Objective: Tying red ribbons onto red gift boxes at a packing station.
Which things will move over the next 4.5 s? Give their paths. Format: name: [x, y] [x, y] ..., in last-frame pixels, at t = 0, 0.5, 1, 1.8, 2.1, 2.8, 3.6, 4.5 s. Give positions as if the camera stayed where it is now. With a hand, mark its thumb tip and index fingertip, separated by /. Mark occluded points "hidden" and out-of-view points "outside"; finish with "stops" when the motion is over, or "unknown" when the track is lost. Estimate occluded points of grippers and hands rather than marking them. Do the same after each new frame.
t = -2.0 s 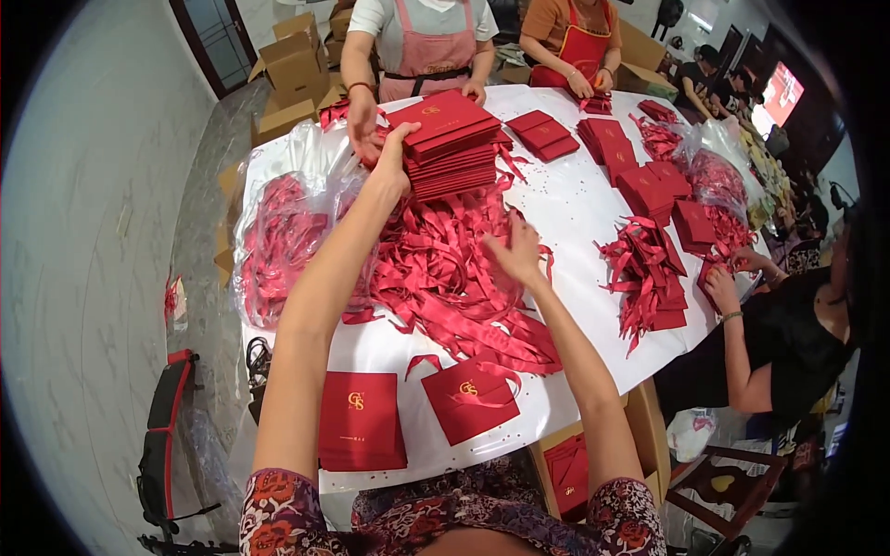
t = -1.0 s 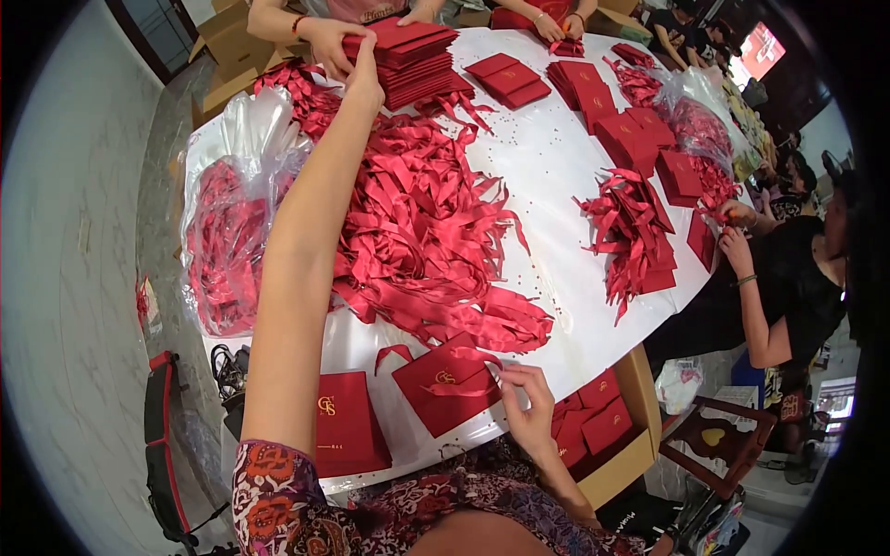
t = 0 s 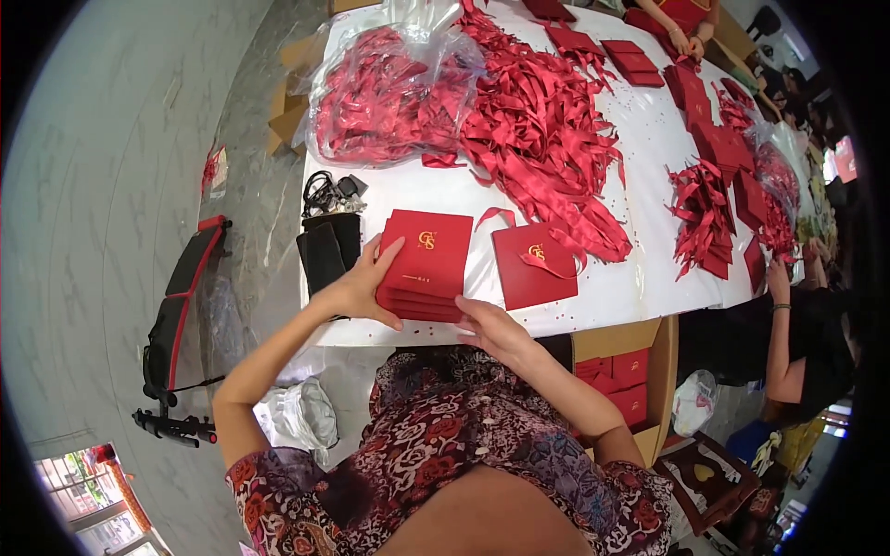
stack of red paper bags: [424, 263] [428, 201] [423, 170] stops
open cardboard box: [622, 385] [622, 385] [622, 385] [622, 385] [617, 386] [639, 391] [636, 384] [641, 373]
left hand: [400, 327]/[400, 234] [412, 268]/[399, 188] [394, 222]/[389, 172] [557, 339]/[585, 317] [546, 389]/[575, 372] [544, 374]/[551, 359] [586, 341]/[591, 302] [562, 354]/[588, 319]
right hand: [460, 296]/[453, 305] [448, 225]/[438, 235] [437, 194]/[425, 196] [596, 374]/[594, 367] [596, 340]/[594, 338] [618, 341]/[611, 343] [631, 293]/[625, 292] [574, 380]/[577, 369]

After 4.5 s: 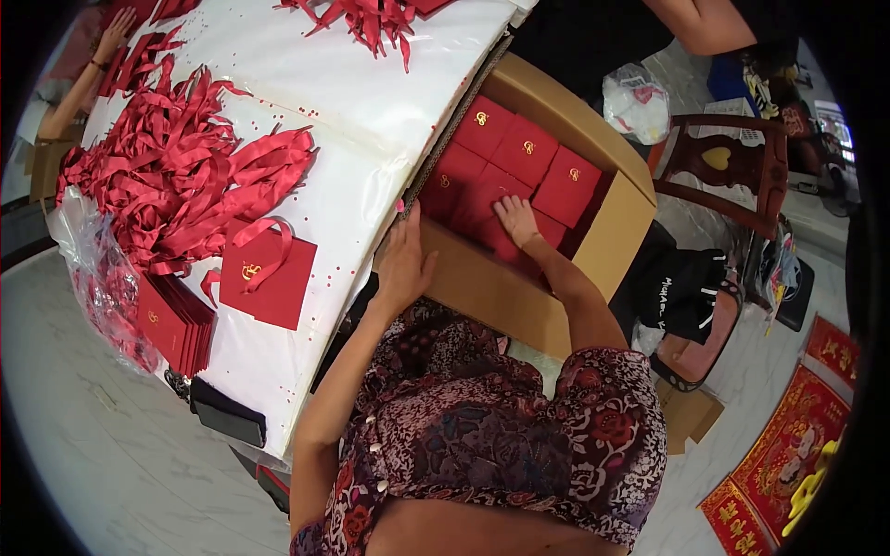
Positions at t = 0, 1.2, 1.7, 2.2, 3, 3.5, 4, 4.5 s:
thin stack of red paper bags: [489, 208] [515, 216] [350, 212] [235, 337] [215, 368] [154, 312] [171, 295] [154, 324]
red paper bag with gold logo: [267, 274] [267, 274] [267, 274] [267, 274] [267, 274] [267, 274] [267, 274] [258, 292]
red satin ribbon: [275, 259] [275, 259] [275, 259] [275, 259] [275, 259] [275, 259] [275, 259] [270, 282]
left hand: [432, 253]/[410, 201] [454, 241]/[427, 192] [335, 280]/[294, 223] [245, 358]/[215, 355] [194, 426]/[191, 390] [154, 353]/[152, 344] [173, 329]/[168, 337] [166, 359]/[150, 364]
right hand: [504, 213]/[497, 201] [523, 212]/[523, 191] [367, 209]/[358, 162] [242, 346]/[224, 317] [224, 351]/[210, 352] [209, 279]/[186, 271] [324, 272]/[296, 244] [277, 258]/[275, 251]

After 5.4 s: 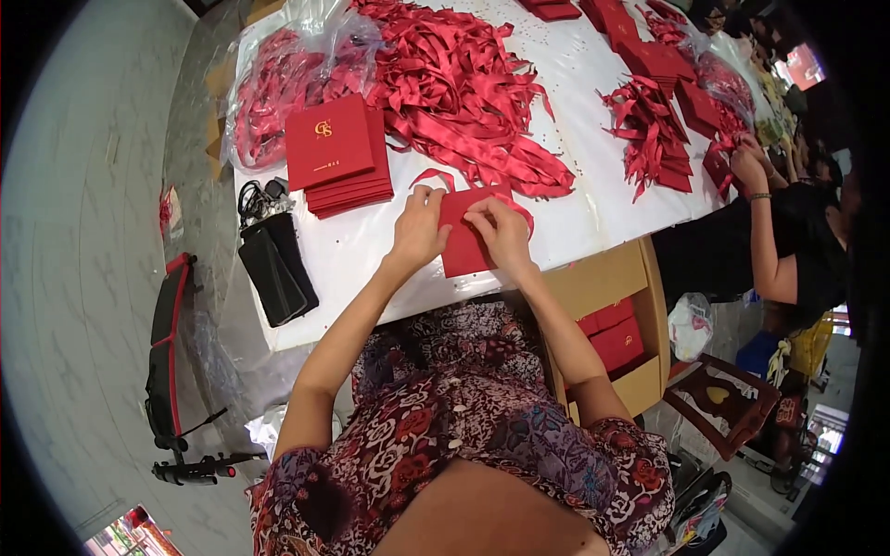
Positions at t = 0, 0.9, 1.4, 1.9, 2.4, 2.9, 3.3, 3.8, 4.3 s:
red paper bag with gold logo: [476, 231] [484, 242] [473, 257] [452, 272] [453, 265] [457, 268] [458, 271] [476, 265] [465, 268]
red satin ribbon: [503, 204] [489, 206] [478, 250] [457, 257] [459, 252] [462, 258] [462, 259] [474, 243] [469, 254]
left hand: [447, 226]/[441, 191] [446, 230]/[447, 214] [457, 231]/[446, 218] [446, 240]/[442, 232] [424, 230]/[422, 223] [436, 219]/[422, 210] [439, 217]/[434, 213] [444, 212]/[439, 210] [454, 215]/[449, 211]
right hand: [470, 215]/[475, 214] [457, 224]/[467, 223] [476, 214]/[476, 209] [440, 224]/[435, 229] [475, 177]/[475, 177] [461, 204]/[473, 195] [480, 211]/[487, 205] [472, 205]/[480, 202] [456, 205]/[457, 200]

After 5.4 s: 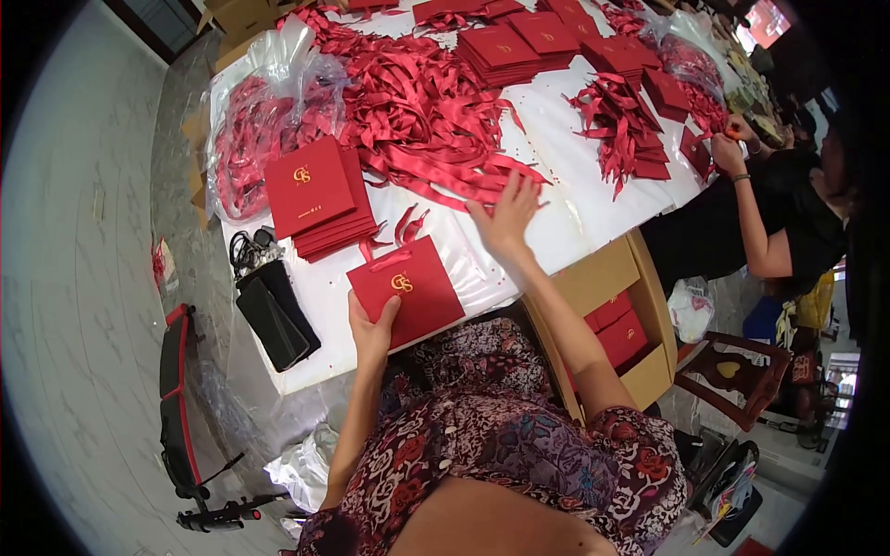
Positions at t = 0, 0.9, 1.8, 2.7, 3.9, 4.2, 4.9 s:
red paper bag with gold logo: [406, 293] [419, 291] [522, 198] [553, 139] stops
red paper bag with gold logo: hidden hidden hidden [308, 182] [406, 291] stops
red satin ribbon: [392, 257] [400, 252] [507, 156] [542, 113] stops
red satin ribbon: hidden hidden hidden [414, 218] [437, 255] [433, 248] [450, 246]
bunch of loose red ribbons: [480, 178] [444, 136] [423, 161] stops
left hand: [397, 295]/[376, 279] [407, 297]/[385, 276] [468, 265]/[455, 241] [330, 223]/[322, 204] [434, 298]/[436, 275] [456, 276]/[461, 269] [467, 279]/[465, 266]
right hand: [470, 199]/[516, 168] [450, 137]/[474, 110] [547, 227]/[534, 225] [437, 221]/[437, 218] [472, 291]/[462, 279] [464, 273]/[459, 266] [486, 231]/[481, 232]

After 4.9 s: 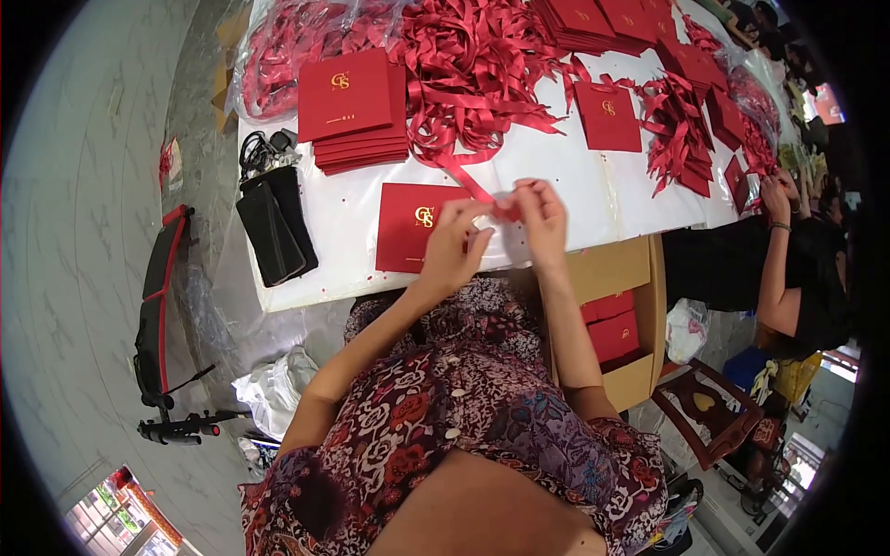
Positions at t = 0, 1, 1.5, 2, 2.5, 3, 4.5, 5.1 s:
red paper bag with gold logo: [423, 228] [444, 244] [435, 226] [426, 225] [463, 227] [456, 228] [461, 229] [468, 233]
red satin ribbon: [480, 192] [548, 247] [551, 243] [492, 254] [495, 226] [485, 216] [495, 199] [472, 203]
left hand: [489, 231]/[490, 217] [448, 220]/[447, 199] [459, 206]/[465, 190] [457, 212]/[461, 204] [478, 209]/[477, 196] [462, 197]/[455, 183] [436, 223]/[425, 192] [431, 217]/[430, 205]
right hand: [522, 186]/[516, 186] [463, 212]/[474, 213] [466, 204]/[475, 205] [474, 201]/[476, 205] [486, 138]/[485, 145] [496, 251]/[517, 247] [441, 208]/[445, 204] [445, 218]/[452, 215]

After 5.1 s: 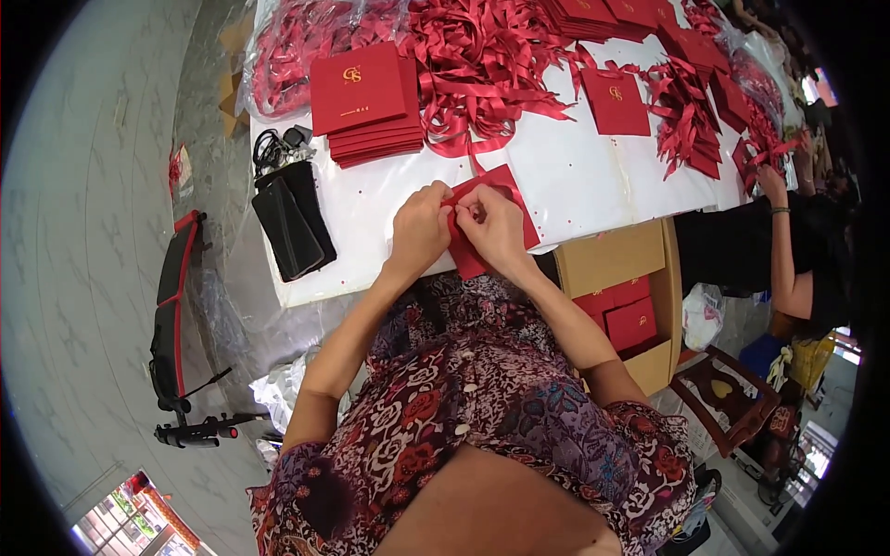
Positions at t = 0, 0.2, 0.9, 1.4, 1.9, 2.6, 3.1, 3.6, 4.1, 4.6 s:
red paper bag with gold logo: [484, 222] [484, 224] [475, 235] [470, 246] [467, 245] [467, 249] [471, 216] [443, 237] [443, 230] [450, 231]
red satin ribbon: [487, 192] [488, 192] [474, 186] [488, 253] [473, 228] [474, 234] [493, 213] [493, 180] [460, 170] [460, 170]
red satin ribbon: hidden hidden hidden hidden hidden hidden [472, 151] [472, 151] [484, 154] [479, 178]
left hand: [446, 207]/[445, 196] [443, 207]/[445, 196] [460, 208]/[448, 199] [465, 216]/[460, 207] [448, 208]/[441, 202] [455, 182]/[456, 179] [443, 220]/[435, 192] [436, 250]/[435, 222] [465, 272]/[475, 226] [480, 206]/[487, 203]
right hand: [460, 208]/[467, 205] [460, 208]/[465, 204] [465, 212]/[465, 202] [462, 200]/[462, 207] [492, 156]/[495, 159] [461, 179]/[468, 183] [509, 152]/[504, 162] [510, 142]/[501, 151] [515, 138]/[524, 145] [490, 229]/[493, 225]

